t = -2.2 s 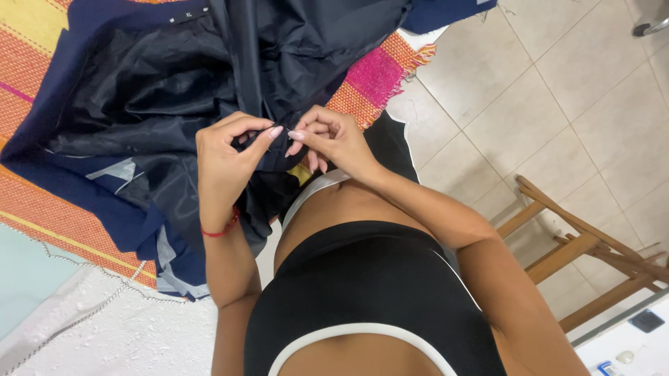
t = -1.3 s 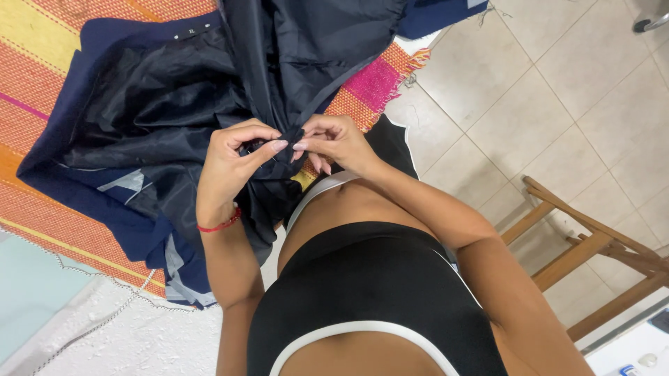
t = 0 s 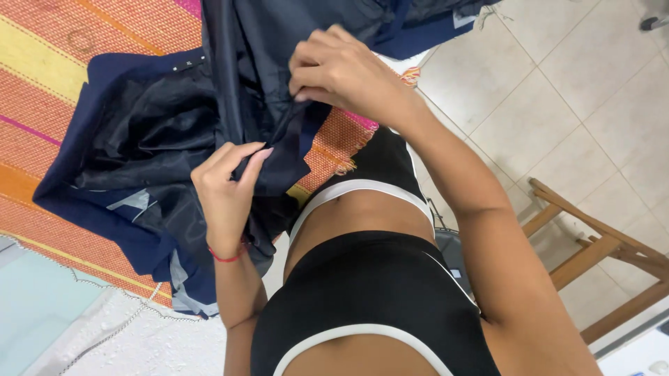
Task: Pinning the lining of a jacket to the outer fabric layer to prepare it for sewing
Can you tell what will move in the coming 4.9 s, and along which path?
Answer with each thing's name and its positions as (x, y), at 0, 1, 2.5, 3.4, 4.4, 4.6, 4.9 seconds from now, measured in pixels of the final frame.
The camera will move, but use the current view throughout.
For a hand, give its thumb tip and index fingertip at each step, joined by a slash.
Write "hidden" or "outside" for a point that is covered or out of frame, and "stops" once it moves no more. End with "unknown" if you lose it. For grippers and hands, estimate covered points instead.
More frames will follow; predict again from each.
navy jacket with dark lining: (235, 125) (230, 128) (218, 158) (174, 190) (161, 195) (154, 199) (157, 200)
left hand: (266, 147)/(263, 148) (249, 168)/(246, 167) (215, 182)/(212, 184) (218, 191)/(214, 190) (206, 202)/(202, 203) (210, 205)/(204, 207) (206, 211)/(198, 212)
right hand: (290, 86)/(294, 87) (276, 158)/(290, 138) (269, 116)/(272, 114) (184, 196)/(183, 186) (175, 200)/(182, 185) (161, 208)/(170, 187) (179, 204)/(176, 185)

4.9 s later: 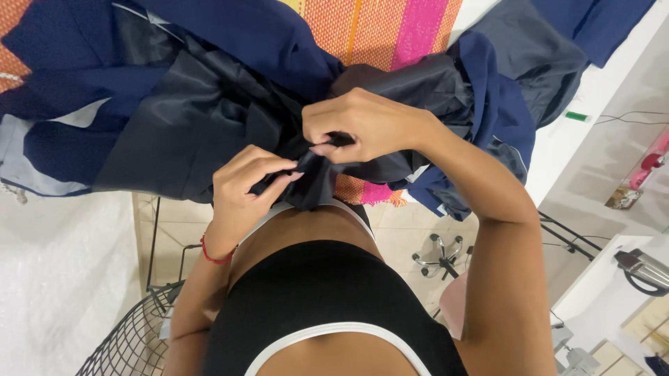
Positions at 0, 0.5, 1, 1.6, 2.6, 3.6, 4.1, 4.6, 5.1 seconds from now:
navy jacket with dark lining: (282, 117) (285, 123) (298, 122) (302, 125) (340, 138) (346, 132) (338, 125) (330, 119) (328, 114)
left hand: (294, 168)/(298, 167) (305, 164)/(303, 162) (303, 168)/(314, 169) (309, 184)/(306, 170) (350, 205)/(344, 168) (344, 175)/(349, 171) (328, 149)/(333, 147) (327, 139)/(325, 137) (320, 133)/(319, 130)
right hand: (309, 153)/(331, 146) (324, 165)/(346, 163) (335, 168)/(358, 172) (350, 164)/(370, 172) (379, 195)/(398, 203) (375, 173)/(382, 175) (360, 145)/(361, 142) outside outside

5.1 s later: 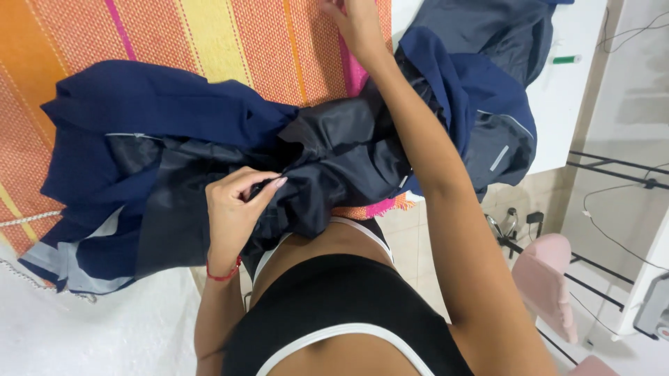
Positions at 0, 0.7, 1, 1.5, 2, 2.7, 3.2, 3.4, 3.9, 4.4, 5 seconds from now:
navy jacket with dark lining: (284, 162) (287, 178) (290, 183) (289, 177) (288, 175) (283, 178) (283, 176) (284, 177) (281, 178) (283, 167) (303, 180)
left hand: (284, 180)/(281, 178) (289, 201)/(288, 198) (290, 206)/(289, 204) (291, 206)/(295, 206) (291, 204)/(286, 195) (287, 212)/(278, 208) (282, 202)/(281, 203) (283, 202)/(282, 203) (267, 199)/(264, 201) (285, 190)/(275, 188) (305, 226)/(283, 227)
right hand: (325, 6)/(326, 5) (305, 211)/(307, 206) (305, 217)/(310, 214) (298, 214)/(302, 212) (300, 210)/(307, 210) (296, 208)/(298, 198) (292, 216)/(296, 211) (291, 208)/(297, 205) (314, 40)/(326, 46) (309, 94)/(319, 89) (382, 214)/(383, 204)

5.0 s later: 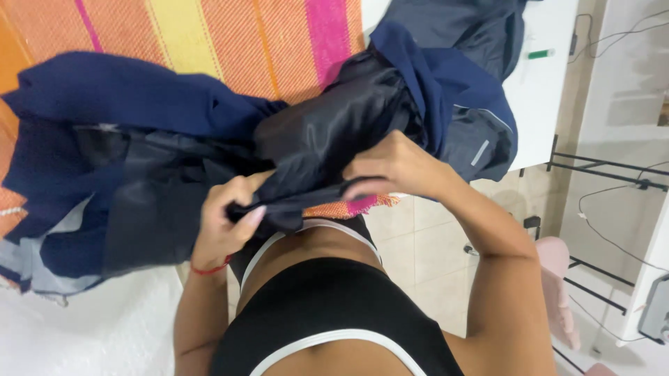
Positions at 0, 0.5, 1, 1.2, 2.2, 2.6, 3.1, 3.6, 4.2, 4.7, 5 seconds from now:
navy jacket with dark lining: (261, 162) (276, 178) (269, 203) (265, 206) (205, 232) (196, 234) (188, 236) (178, 247) (173, 253) (188, 253) (220, 216)
left hand: (264, 209)/(243, 211) (34, 186)/(50, 196) (172, 168)/(141, 169) (163, 200)/(137, 192) (155, 255)/(162, 247) (151, 269)/(165, 267) (153, 285)/(156, 279) (145, 308)/(151, 304) (137, 299)/(146, 296) (187, 288)/(175, 287) (212, 257)/(205, 253)
right hand: (342, 195)/(344, 185) (374, 270)/(361, 250) (333, 245)/(343, 244) (343, 218)/(349, 217) (183, 239)/(204, 236) (173, 298)/(203, 265) (184, 283)/(209, 267) (171, 315)/(213, 293) (166, 286)/(158, 278) (192, 284)/(186, 276) (221, 248)/(219, 242)

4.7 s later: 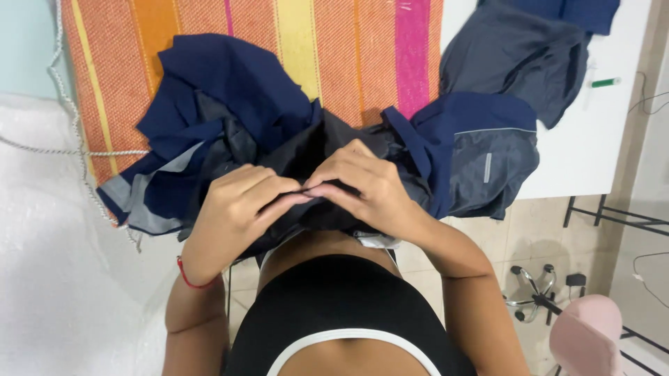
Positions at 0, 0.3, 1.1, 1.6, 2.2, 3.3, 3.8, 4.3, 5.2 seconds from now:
navy jacket with dark lining: (314, 162) (329, 150) (318, 136) (334, 138) (339, 140) (335, 145) (328, 143) (320, 147) (303, 145)
left hand: (306, 193)/(297, 190) (315, 185)/(312, 180) (306, 144)/(301, 146) (302, 151)/(305, 151) (307, 157)/(311, 159) (304, 167)/(302, 149) (306, 167)/(308, 141) (293, 168)/(295, 144) (281, 175)/(282, 174)
right hand: (312, 189)/(307, 182) (325, 177)/(322, 174) (356, 30)/(359, 27) (302, 178)/(307, 181) (304, 177)/(307, 179) (311, 187)/(319, 188) (308, 174)/(320, 168) (324, 169)/(330, 162) (323, 166)/(317, 167)

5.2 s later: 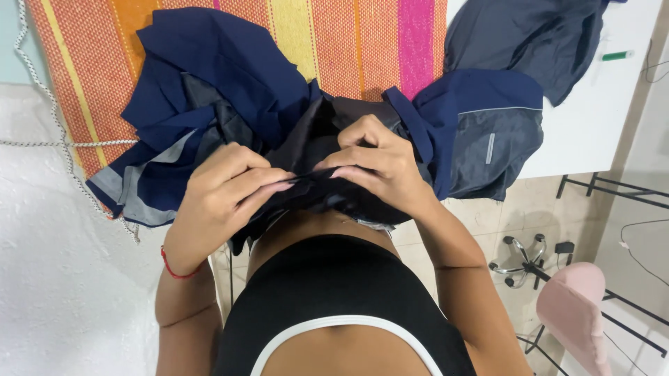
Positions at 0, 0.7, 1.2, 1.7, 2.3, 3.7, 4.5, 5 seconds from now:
navy jacket with dark lining: (308, 144) (317, 144) (318, 144) (321, 144) (323, 143) (325, 145) (327, 122) (327, 128)
left hand: (286, 177)/(287, 176) (296, 180)/(302, 167) (303, 210)/(298, 181) (296, 191)/(301, 176) (304, 205)/(302, 200) (276, 169)/(265, 174) (278, 135)/(270, 142) (283, 136)/(275, 141)
right hand: (330, 167)/(324, 167) (337, 162)/(318, 163) (335, 171)/(320, 164) (330, 183)/(315, 169) (327, 206)/(315, 193) outside outside outside

